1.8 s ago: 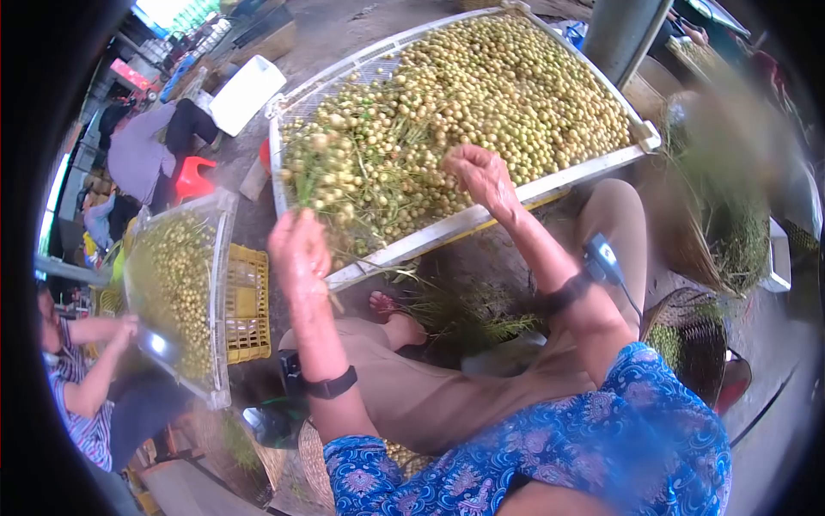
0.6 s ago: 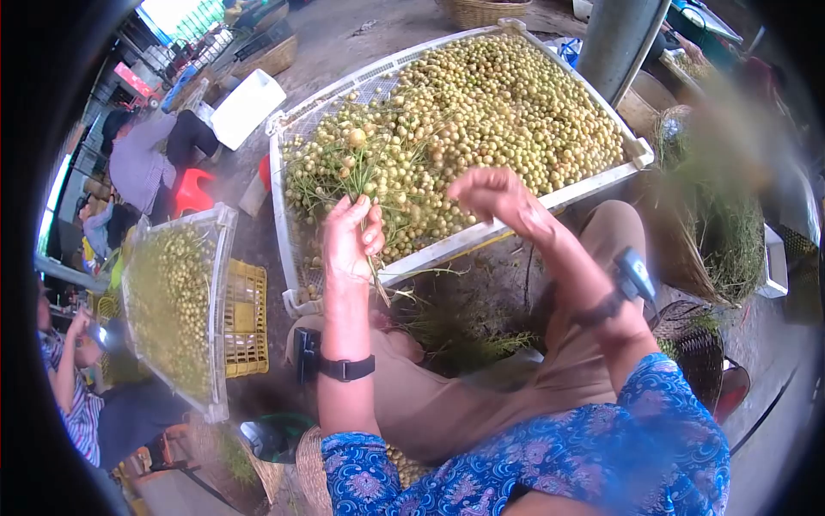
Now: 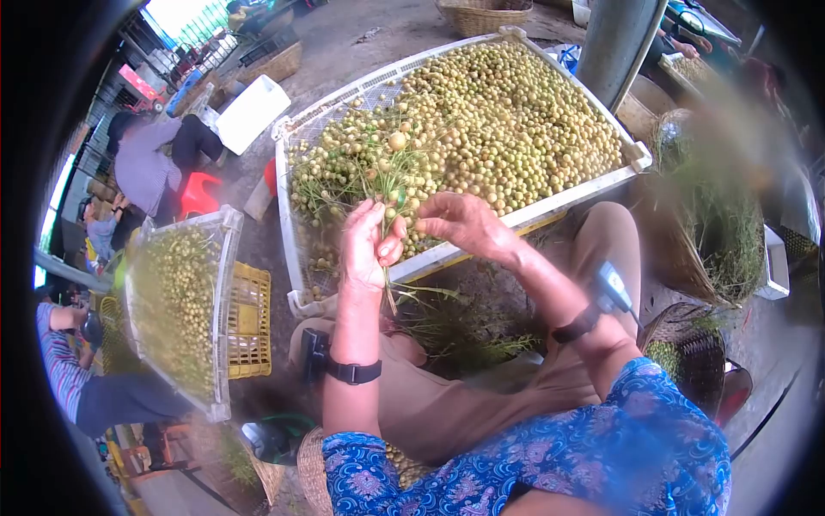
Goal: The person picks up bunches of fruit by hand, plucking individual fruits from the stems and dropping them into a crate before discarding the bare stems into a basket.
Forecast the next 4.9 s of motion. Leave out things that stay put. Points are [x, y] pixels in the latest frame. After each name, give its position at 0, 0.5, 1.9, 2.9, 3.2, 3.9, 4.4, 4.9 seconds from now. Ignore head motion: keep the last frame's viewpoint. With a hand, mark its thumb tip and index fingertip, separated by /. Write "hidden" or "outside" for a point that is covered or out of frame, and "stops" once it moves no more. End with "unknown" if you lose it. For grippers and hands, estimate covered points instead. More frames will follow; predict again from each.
bunch of yellow fruit on green stems: [389, 181] [383, 180] [403, 178] [407, 186] [422, 190] [422, 193] [417, 192] [425, 191]
left hand: [379, 204]/[391, 201] [375, 201]/[387, 199] [384, 196]/[406, 201] [402, 213]/[413, 209] [416, 217]/[422, 202] [408, 216]/[414, 205] [420, 227]/[427, 224] [415, 211]/[418, 219]
right hand: [420, 225]/[427, 219] [435, 207]/[435, 213] [409, 228]/[424, 227] [461, 215]/[446, 223] [430, 215]/[429, 218] [444, 235]/[454, 248] [442, 193]/[455, 204] [474, 185]/[474, 195]

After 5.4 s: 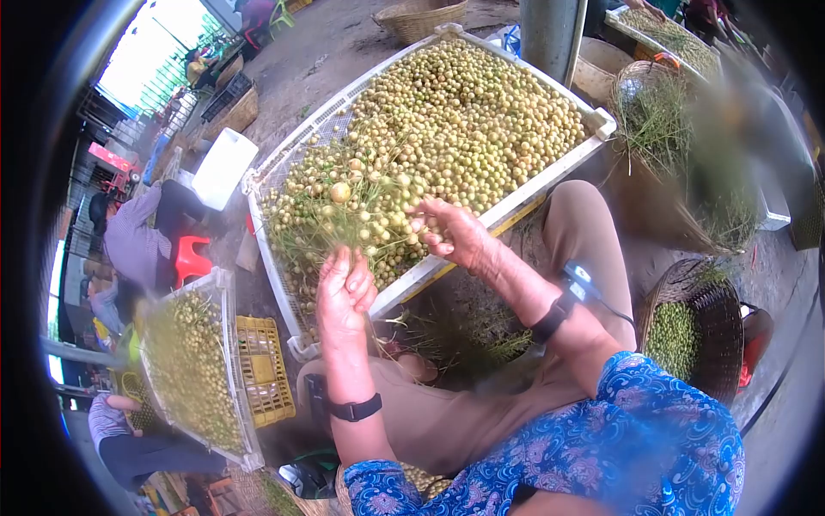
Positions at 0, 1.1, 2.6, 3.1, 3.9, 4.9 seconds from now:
bunch of yellow fruit on green stems: [358, 222] [370, 223] [377, 225] [387, 226] [358, 223] [368, 225]
left hand: [341, 248]/[352, 252] [346, 251]/[360, 254] [349, 249]/[361, 254] [365, 252]/[374, 257] [335, 254]/[351, 253] [354, 254]/[368, 260]
right hand: [428, 200]/[412, 212] [438, 146]/[431, 158] [448, 178]/[437, 177] [464, 154]/[463, 155] [465, 171]/[447, 175] [428, 165]/[420, 172]

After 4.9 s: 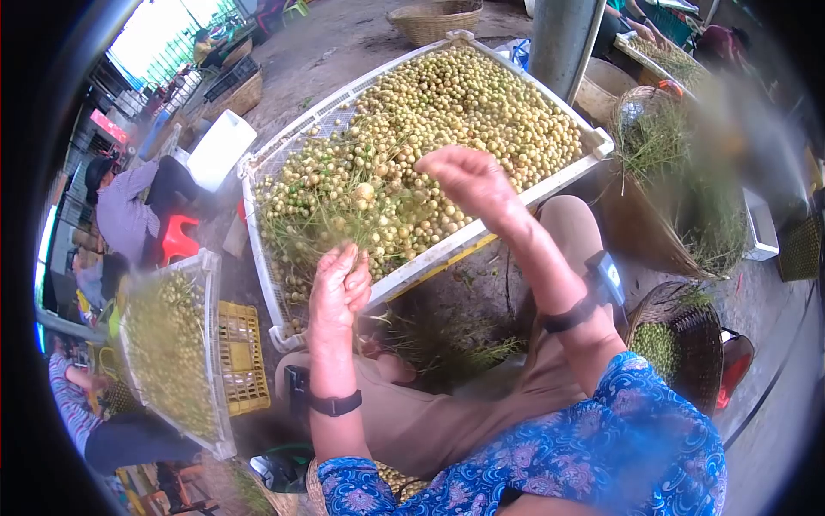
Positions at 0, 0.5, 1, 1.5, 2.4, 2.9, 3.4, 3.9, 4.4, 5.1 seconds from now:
right hand: [431, 166]/[422, 171] [411, 198]/[402, 188] [418, 219]/[412, 224] [415, 211]/[399, 204] [437, 212]/[420, 218] [423, 202]/[420, 202] [449, 192]/[437, 198] [462, 182]/[459, 189] [424, 205]/[403, 212] [475, 180]/[454, 180]

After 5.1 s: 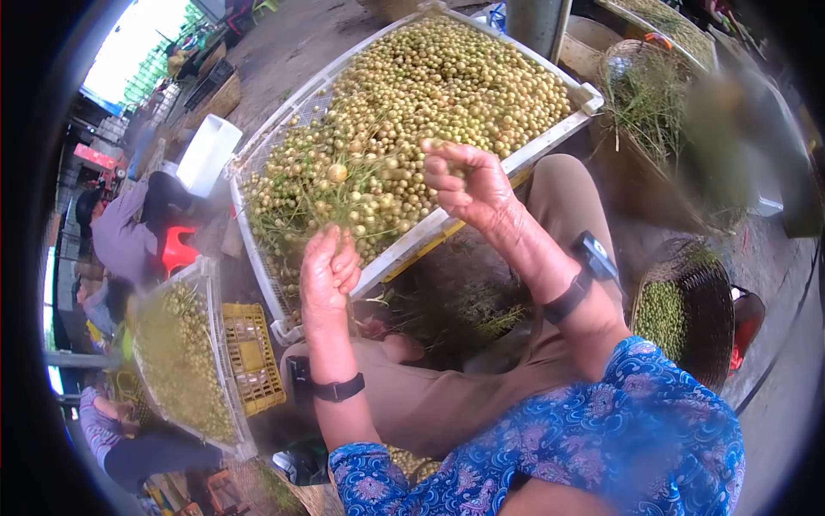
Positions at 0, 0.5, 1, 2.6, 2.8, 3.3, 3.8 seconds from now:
bunch of yellow fruit on green stems: [348, 200] [354, 198] [358, 191] [393, 185] [384, 182] [388, 182] [390, 172]
left hand: [330, 226]/[343, 235] [342, 221]/[346, 228] [342, 221]/[359, 228] [351, 211]/[364, 224] [352, 206]/[366, 217] [362, 209]/[374, 220] [363, 211]/[376, 222]
right hand: [452, 146]/[430, 149] [635, 179]/[634, 181] [657, 209]/[651, 200] [418, 173]/[406, 166] [406, 175]/[394, 173] [405, 161]/[400, 157] [417, 151]/[408, 155]

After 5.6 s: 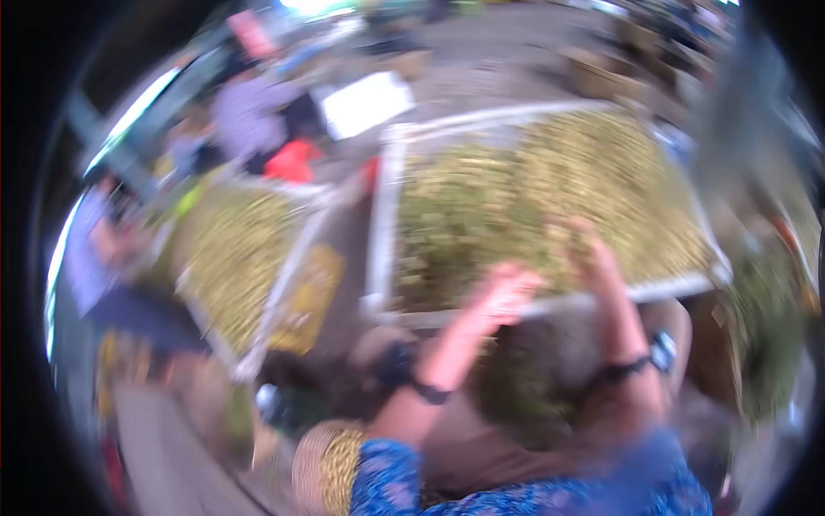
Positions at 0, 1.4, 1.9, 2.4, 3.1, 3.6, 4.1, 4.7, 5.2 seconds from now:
bunch of yellow fruit on green stems: [541, 252] [547, 254] [543, 256] [550, 258] [544, 248] [541, 250] [544, 252] [532, 242] [515, 238]
left hand: [527, 270]/[531, 282] [523, 271]/[525, 283] [532, 271]/[534, 281] [537, 269]/[538, 285] [526, 263]/[530, 277] [525, 265]/[527, 281] [527, 263]/[530, 281] [540, 275]/[535, 265] [526, 261]/[523, 268]
right hand: [579, 237]/[568, 225] [586, 230]/[578, 225] [574, 218]/[574, 224] [587, 215]/[588, 222] [598, 229]/[585, 235] [603, 228]/[596, 231] [601, 224]/[597, 228] [544, 253]/[534, 257] [539, 252]/[533, 262]

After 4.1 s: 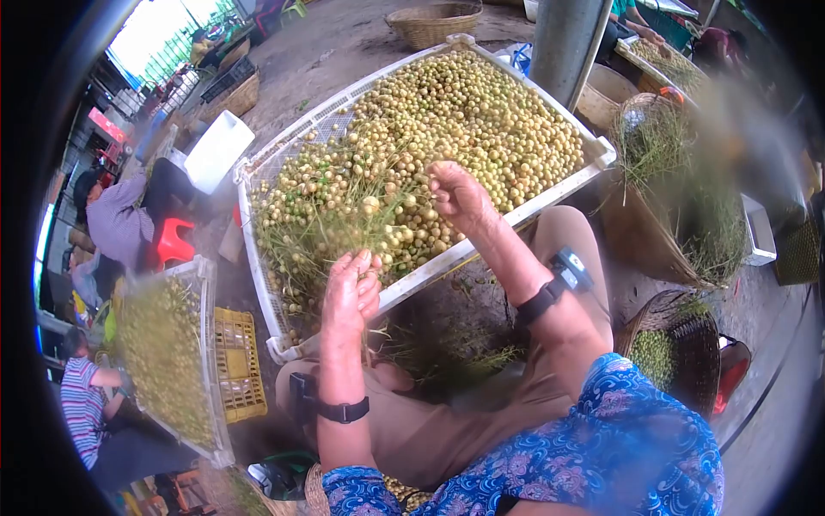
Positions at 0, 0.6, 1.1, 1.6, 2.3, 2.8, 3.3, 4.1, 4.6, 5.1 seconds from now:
bunch of yellow fruit on green stems: [376, 228] [363, 224] [346, 228] [345, 227] [328, 227] [351, 228] [355, 231] [360, 233] [359, 232] [376, 235]
left hand: [364, 247]/[377, 264] [386, 252]/[376, 244] [366, 245]/[366, 253] [361, 246]/[360, 253] [340, 256]/[344, 247] [343, 245]/[362, 260] [353, 249]/[368, 262] [362, 251]/[371, 264] [357, 250]/[366, 262] [372, 253]/[378, 267]
right hand: [434, 169]/[432, 175] [381, 228]/[374, 237] [379, 229]/[377, 241] [386, 238]/[380, 241] [428, 178]/[430, 167] [372, 249]/[375, 254] [392, 249]/[382, 249] [401, 247]/[398, 252] [419, 239]/[411, 254] [433, 206]/[424, 221]

